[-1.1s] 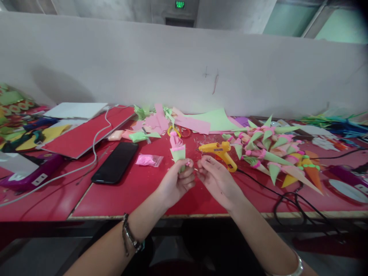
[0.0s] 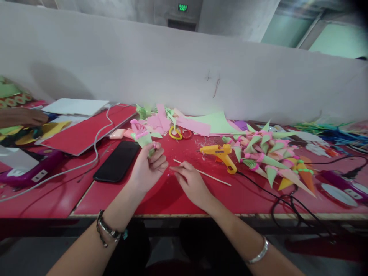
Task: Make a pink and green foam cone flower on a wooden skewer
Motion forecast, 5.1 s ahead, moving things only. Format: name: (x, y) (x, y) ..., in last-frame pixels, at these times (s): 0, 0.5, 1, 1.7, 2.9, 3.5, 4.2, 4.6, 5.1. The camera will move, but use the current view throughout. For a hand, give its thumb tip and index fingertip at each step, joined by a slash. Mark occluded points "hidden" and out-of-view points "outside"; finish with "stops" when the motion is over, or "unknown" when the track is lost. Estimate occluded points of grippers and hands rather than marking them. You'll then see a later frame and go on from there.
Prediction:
green foam cone with pink swirl top: (143, 137) (130, 140) (136, 145) (186, 156) (193, 162) (194, 163) (196, 168) (197, 168) (198, 165)
left hand: (158, 144)/(156, 150) (146, 147)/(144, 153) (152, 152)/(150, 159) (197, 166)/(196, 173) (204, 176)/(201, 184) (205, 177)/(200, 185) (214, 187)/(206, 195) (216, 188)/(206, 197) (212, 181)/(206, 188)
right hand: (177, 173)/(167, 168) (170, 175)/(164, 164) (170, 178)/(166, 180) (203, 162)/(203, 164) (210, 158)/(208, 162) (208, 164)/(205, 161) (204, 163)/(200, 156) (205, 163)/(203, 162) (205, 162)/(206, 164)

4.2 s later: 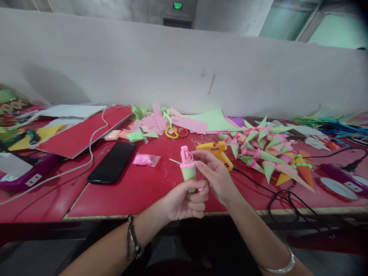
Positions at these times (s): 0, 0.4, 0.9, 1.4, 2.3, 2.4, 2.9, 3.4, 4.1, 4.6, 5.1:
green foam cone with pink swirl top: (188, 166) (189, 167) (191, 163) (181, 153) (177, 152) (174, 150) (172, 149) (171, 149) (173, 149) (174, 149) (176, 150)
left hand: (206, 185)/(199, 193) (207, 186)/(198, 195) (205, 179)/(199, 186) (192, 160)/(189, 170) (191, 159)/(188, 166) (188, 158)/(186, 164) (186, 155)/(182, 164) (185, 155)/(182, 163) (185, 155)/(185, 163) (185, 156)/(185, 164) (188, 157)/(185, 167)
right hand: (196, 162)/(193, 154) (197, 161)/(196, 160) (197, 160)/(199, 162) (192, 167)/(189, 164) (200, 161)/(198, 162) (206, 156)/(204, 156) (199, 158)/(196, 155) (195, 160)/(193, 156) (197, 159)/(194, 159) (195, 161)/(192, 157) (195, 161)/(195, 158)

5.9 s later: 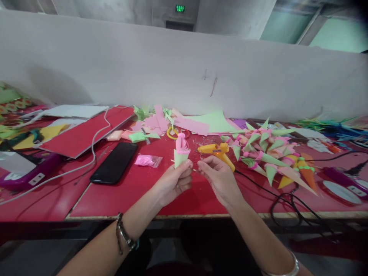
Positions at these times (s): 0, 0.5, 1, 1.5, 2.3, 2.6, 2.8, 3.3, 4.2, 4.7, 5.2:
green foam cone with pink swirl top: (181, 152) (183, 153) (194, 162) (200, 173) (193, 169) (189, 165) (189, 165) (187, 164) (188, 165) (190, 166) (194, 162)
left hand: (193, 160)/(188, 170) (194, 161)/(188, 173) (205, 173)/(201, 182) (215, 188)/(206, 192) (210, 182)/(198, 190) (206, 177)/(198, 182) (207, 177)/(199, 181) (204, 173)/(198, 177) (205, 173)/(196, 182) (206, 178)/(201, 183) (204, 171)/(193, 181)
right hand: (198, 162)/(200, 165) (200, 161)/(201, 160) (203, 158)/(200, 155) (202, 163)/(196, 161) (200, 160)/(196, 154) (199, 161)/(195, 158) (199, 162)/(198, 162) (201, 161)/(200, 157) (194, 167)/(190, 165) (192, 167)/(190, 153) (196, 164)/(195, 150)

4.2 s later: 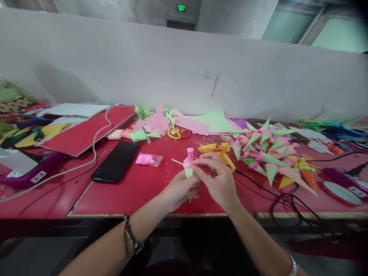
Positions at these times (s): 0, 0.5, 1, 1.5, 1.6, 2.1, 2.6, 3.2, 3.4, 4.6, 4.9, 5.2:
green foam cone with pink swirl top: (189, 164) (191, 165) (195, 162) (182, 155) (182, 155) (182, 156) (175, 152) (175, 152) (176, 152) (182, 156) (182, 157) (185, 159)
left hand: (206, 173)/(196, 181) (207, 178)/(201, 182) (204, 170)/(194, 180) (195, 161)/(186, 172) (196, 161)/(185, 172) (196, 162)/(186, 172) (191, 157)/(185, 166) (193, 157)/(182, 167) (193, 157)/(183, 168) (198, 162)/(189, 172) (199, 163)/(190, 172) (201, 166)/(193, 175)
right hand: (195, 166)/(191, 164) (193, 166)/(191, 153) (196, 163)/(196, 149) (198, 165)/(192, 163) (199, 165)/(194, 164) (199, 165)/(194, 166) (199, 163)/(194, 163) (203, 159)/(196, 161) (199, 163)/(197, 159) (203, 159)/(201, 155) (201, 160)/(203, 158) (201, 161)/(202, 162)

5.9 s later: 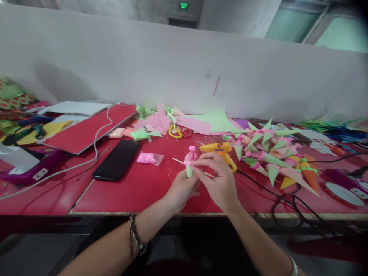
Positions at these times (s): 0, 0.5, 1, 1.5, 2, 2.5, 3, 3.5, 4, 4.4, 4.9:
green foam cone with pink swirl top: (190, 161) (191, 161) (192, 162) (182, 153) (184, 155) (187, 157) (190, 160) (195, 163) (194, 161) (195, 162) (198, 160)
left hand: (205, 168)/(197, 178) (206, 171)/(199, 179) (207, 172)/(201, 179) (196, 159)/(192, 170) (199, 160)/(193, 170) (203, 165)/(200, 171) (207, 170)/(199, 179) (210, 175)/(201, 184) (209, 175)/(201, 182) (209, 177)/(201, 183) (208, 182)/(209, 180)
right hand: (195, 166)/(191, 164) (196, 166)/(192, 163) (196, 164)/(198, 155) (196, 165)/(190, 162) (206, 158)/(204, 154) (207, 157)/(205, 152) (203, 161)/(200, 156) (202, 163)/(198, 163) (201, 162)/(200, 160) (199, 161)/(200, 156) (201, 161)/(198, 151)

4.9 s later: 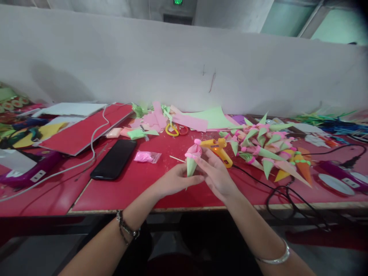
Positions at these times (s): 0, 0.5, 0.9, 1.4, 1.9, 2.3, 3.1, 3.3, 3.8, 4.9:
green foam cone with pink swirl top: (193, 156) (192, 159) (200, 154) (202, 156) (194, 162) (192, 179) (180, 165) (179, 169) (182, 190) (182, 190)
small plastic bag of pink clay: (147, 157) (147, 157) (147, 157) (147, 157) (147, 157) (147, 157) (153, 161) (160, 161) (168, 168) (157, 160)
left hand: (203, 178)/(205, 176) (189, 176)/(200, 177) (202, 179)/(202, 181) (190, 172)/(191, 175) (183, 175)/(187, 178) (168, 166)/(182, 164) (157, 167)/(154, 158) (167, 172)/(163, 156) (175, 174)/(171, 162) (162, 165)/(157, 152)
right hand: (196, 157)/(193, 148) (185, 175)/(183, 150) (196, 163)/(189, 152) (186, 170)/(179, 158) (182, 173)/(180, 165) (187, 174)/(180, 169) (178, 173)/(192, 189) (178, 171)/(190, 185) (175, 176)/(171, 171) (190, 162)/(187, 161)

